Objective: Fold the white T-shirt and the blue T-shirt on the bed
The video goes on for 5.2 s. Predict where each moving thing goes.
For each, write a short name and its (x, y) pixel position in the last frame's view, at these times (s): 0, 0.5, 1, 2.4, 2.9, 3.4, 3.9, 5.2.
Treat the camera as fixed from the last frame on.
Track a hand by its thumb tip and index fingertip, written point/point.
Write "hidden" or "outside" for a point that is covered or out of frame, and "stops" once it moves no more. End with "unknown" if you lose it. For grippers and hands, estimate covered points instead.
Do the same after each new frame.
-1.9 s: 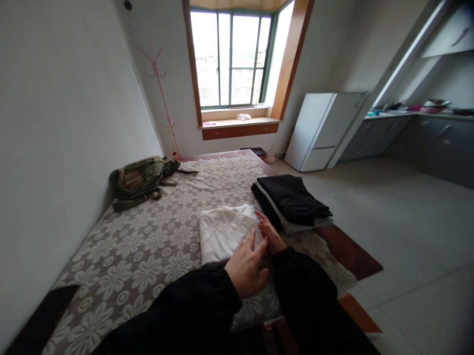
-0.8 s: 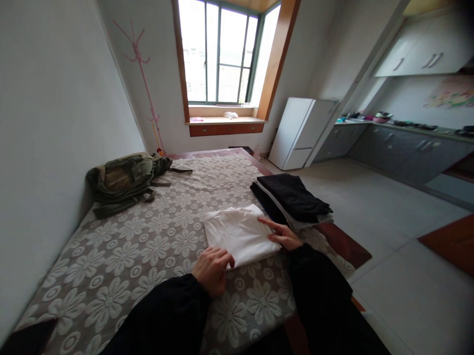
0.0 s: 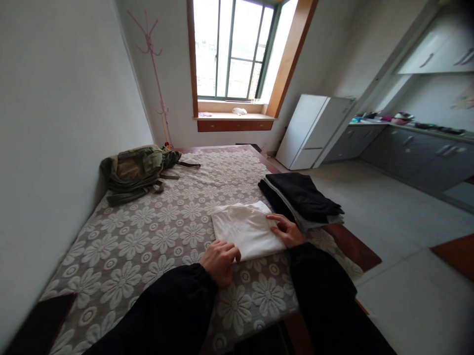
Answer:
white T-shirt: (246, 230) (245, 230) (240, 230) (243, 229) (245, 230) (246, 229) (241, 229) (235, 229)
left hand: (226, 271)/(237, 264) (226, 272)/(236, 264) (226, 274)/(236, 264) (231, 270)/(239, 264) (232, 270)/(239, 266) (232, 269)/(239, 267) (231, 266)/(241, 258) (231, 258)/(237, 258)
right hand: (272, 229)/(267, 220) (275, 233)/(265, 215) (248, 204)/(243, 202) (260, 228)/(265, 215) (267, 219)/(269, 211) (271, 214)/(267, 214) (259, 231)/(260, 210) (244, 236)/(245, 213)

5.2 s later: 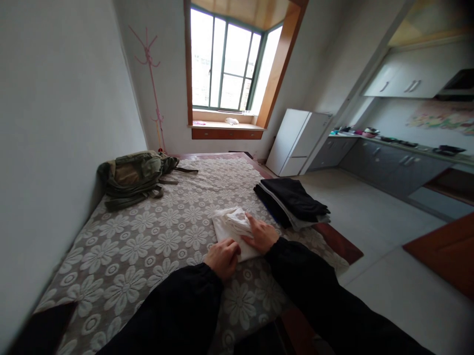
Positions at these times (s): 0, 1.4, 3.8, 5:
white T-shirt: (236, 230) (244, 230) (288, 187) (290, 187)
right hand: (244, 236)/(244, 215) (265, 230)/(254, 207) (304, 196)/(314, 192) (301, 159)/(297, 155)

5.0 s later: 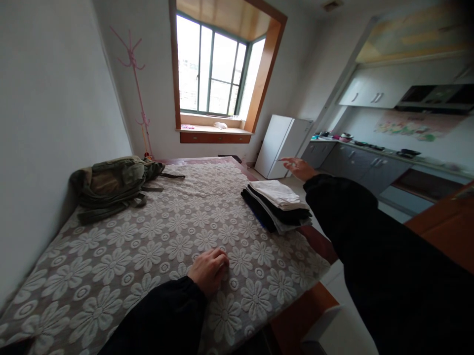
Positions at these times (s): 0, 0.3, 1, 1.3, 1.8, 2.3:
right hand: (284, 165)/(280, 161) (257, 192)/(256, 184) (257, 193)/(250, 187) (253, 194)/(246, 190) (248, 196)/(244, 185) (248, 193)/(245, 186)

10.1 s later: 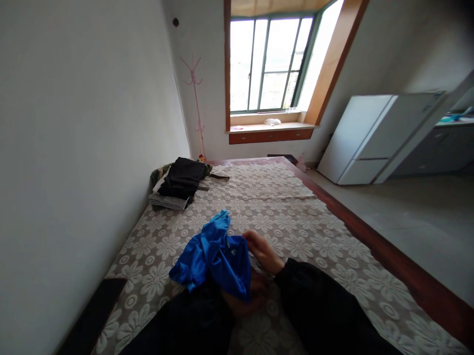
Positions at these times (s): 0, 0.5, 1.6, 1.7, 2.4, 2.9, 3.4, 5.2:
blue marathon T-shirt: (215, 256) (234, 227) (235, 234) (234, 233) (235, 231) (234, 228) (230, 240) outside
left hand: (264, 300)/(270, 295) (228, 242)/(225, 236) (181, 219)/(181, 228) (178, 220)/(179, 228) (200, 233)/(203, 224) (208, 241)/(215, 233) (202, 227)/(200, 218) (176, 247)/(173, 247)
right hand: (246, 243)/(245, 243) (262, 222)/(270, 209) (296, 217)/(295, 218) (296, 217)/(295, 218) (247, 249)/(249, 246) (257, 232)/(256, 234) (257, 231)/(259, 221) (331, 225)/(326, 224)

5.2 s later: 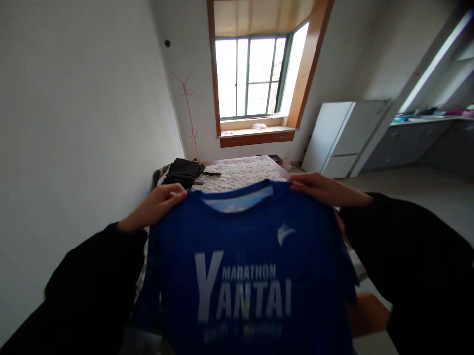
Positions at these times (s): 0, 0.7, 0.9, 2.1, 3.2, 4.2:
blue marathon T-shirt: (244, 276) (239, 251) (239, 251) (238, 251) (237, 239) (236, 242)
left hand: (188, 196)/(184, 201) (207, 219)/(205, 208) (212, 214)/(207, 207) (218, 207)/(214, 200) (203, 184)/(201, 184) (223, 199)/(221, 193)
right hand: (278, 183)/(279, 187) (258, 214)/(256, 208) (251, 208)/(249, 199) (240, 208)/(240, 199) (255, 181)/(256, 180) (239, 201)/(239, 193)

